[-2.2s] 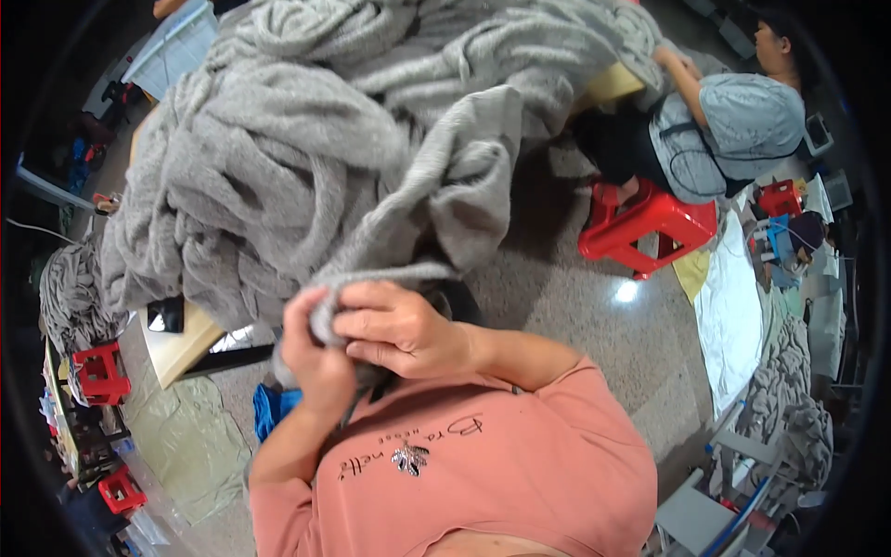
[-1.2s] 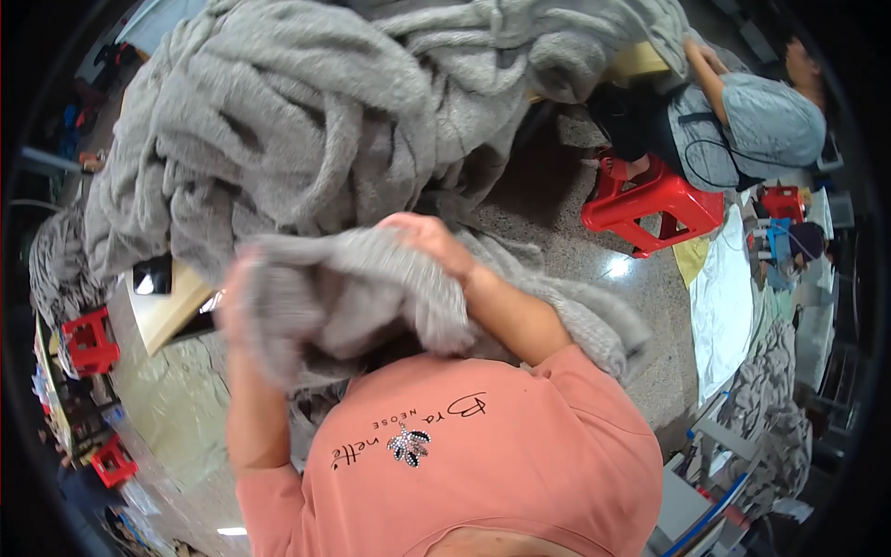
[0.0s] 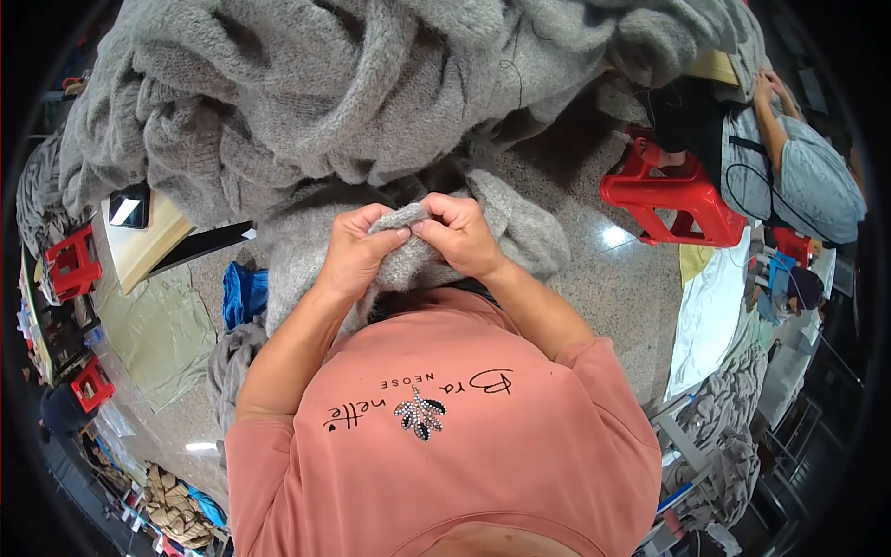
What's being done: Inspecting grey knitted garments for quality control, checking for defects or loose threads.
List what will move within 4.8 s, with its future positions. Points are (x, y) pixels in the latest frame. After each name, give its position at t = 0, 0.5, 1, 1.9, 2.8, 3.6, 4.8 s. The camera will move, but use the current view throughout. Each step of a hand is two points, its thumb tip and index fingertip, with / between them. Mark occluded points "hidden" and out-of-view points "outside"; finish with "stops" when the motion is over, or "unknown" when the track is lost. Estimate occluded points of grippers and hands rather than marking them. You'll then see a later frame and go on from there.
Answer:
grey knitted sweater: (411, 253) (401, 243) (400, 255) (387, 235) (417, 237) (384, 225) (388, 230)
left hand: (407, 234)/(409, 226) (270, 201)/(280, 174) (262, 194)/(276, 173) (368, 247)/(381, 229) (346, 202)/(345, 204) (383, 243)/(387, 242) (378, 256)/(381, 226)
right hand: (414, 226)/(411, 228) (508, 232)/(535, 220) (330, 339)/(310, 328) (409, 240)/(397, 213) (615, 216)/(633, 196) (409, 250)/(398, 246) (415, 243)/(409, 234)

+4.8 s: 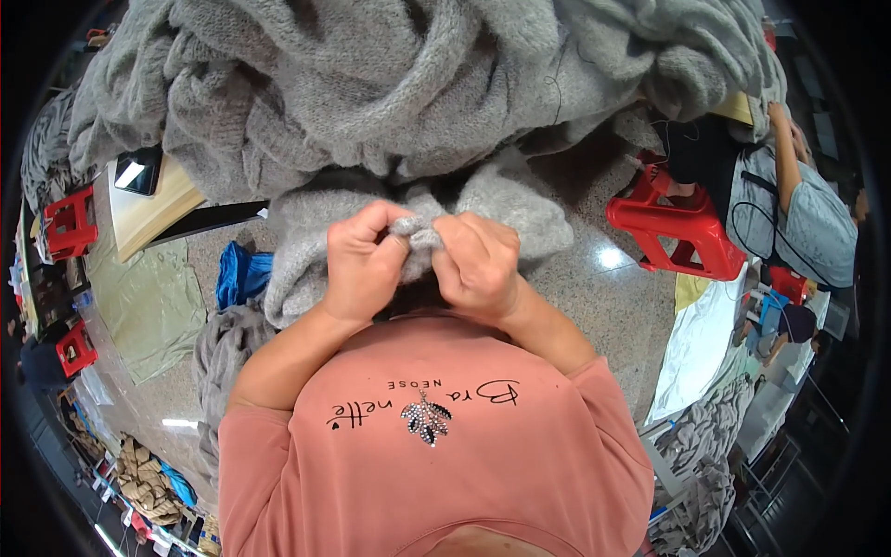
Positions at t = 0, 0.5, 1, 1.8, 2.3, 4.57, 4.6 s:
left hand: (402, 255)/(409, 224) (389, 237)/(396, 224) (402, 243)/(404, 238) (417, 241)/(415, 242) (358, 197)/(370, 181) (389, 233)/(394, 222) (384, 232)/(387, 220)
right hand: (444, 246)/(441, 236) (490, 225)/(484, 200) (438, 241)/(433, 225) (425, 225)/(426, 226) (468, 238)/(466, 225) (491, 219)/(480, 193) (501, 214)/(492, 186)

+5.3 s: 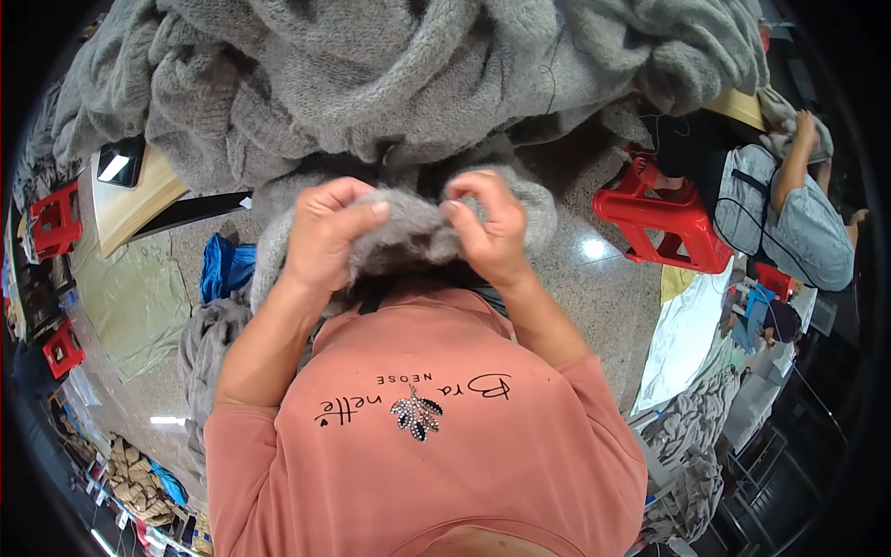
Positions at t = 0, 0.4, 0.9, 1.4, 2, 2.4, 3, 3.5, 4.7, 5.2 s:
grey knitted sweater: (406, 227) (406, 220) (407, 223) (410, 227) (405, 228) (403, 230) (402, 228) (408, 225) (410, 220) (420, 243)
left hand: (389, 213)/(390, 213) (373, 195)/(375, 193) (406, 231)/(408, 235) (411, 244)/(415, 237) (409, 245)/(414, 240) (406, 238)/(409, 238) (406, 240)/(405, 242) (346, 191)/(356, 186) (410, 234)/(412, 224) (407, 244)/(409, 237)
right hand: (449, 206)/(458, 192) (496, 214)/(478, 194) (413, 250)/(415, 232) (428, 234)/(424, 237) (423, 238)/(423, 238) (419, 237)/(420, 231) (419, 237)/(416, 227) (477, 233)/(462, 208) (442, 250)/(425, 237) (446, 249)/(424, 231)

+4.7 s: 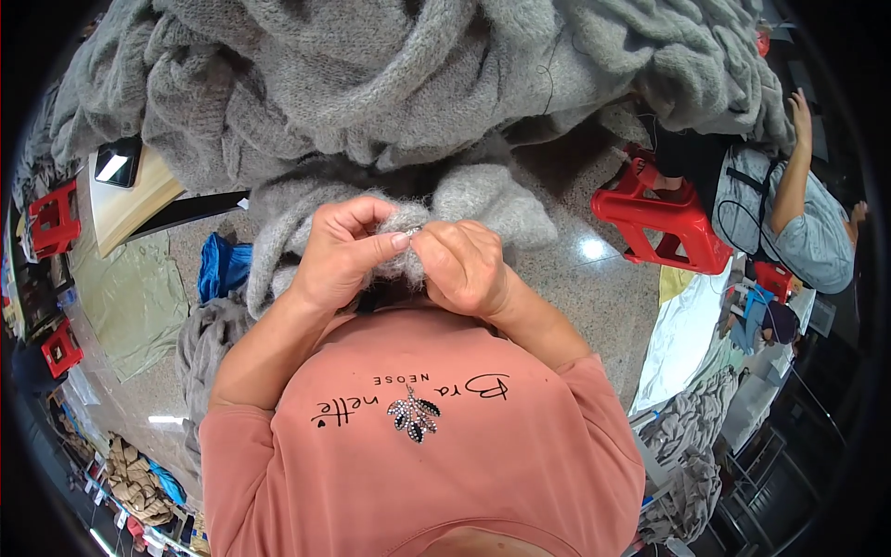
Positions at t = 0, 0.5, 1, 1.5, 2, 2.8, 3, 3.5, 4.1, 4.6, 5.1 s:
grey knitted sweater: (404, 220) (413, 243) (413, 235) (415, 230) (423, 219) (394, 224) (397, 226) (409, 220) (411, 227) (406, 219) (413, 241)
left hand: (404, 234)/(406, 225) (401, 245)/(403, 237) (399, 242)/(401, 236) (402, 227)/(404, 224) (395, 213)/(408, 205) (403, 245)/(398, 246) (394, 230)/(396, 228) (340, 186)/(349, 182) (414, 243)/(416, 237) (410, 234)/(415, 228) (399, 239)/(405, 228)
right hand: (436, 250)/(419, 237) (440, 249)/(418, 232) (438, 253)/(428, 237) (436, 248)/(431, 225) (456, 237)/(441, 210) (404, 235)/(409, 233) (414, 229)/(418, 214) (498, 215)/(483, 188) (418, 289)/(408, 280) (431, 240)/(426, 232) (428, 240)/(416, 227)

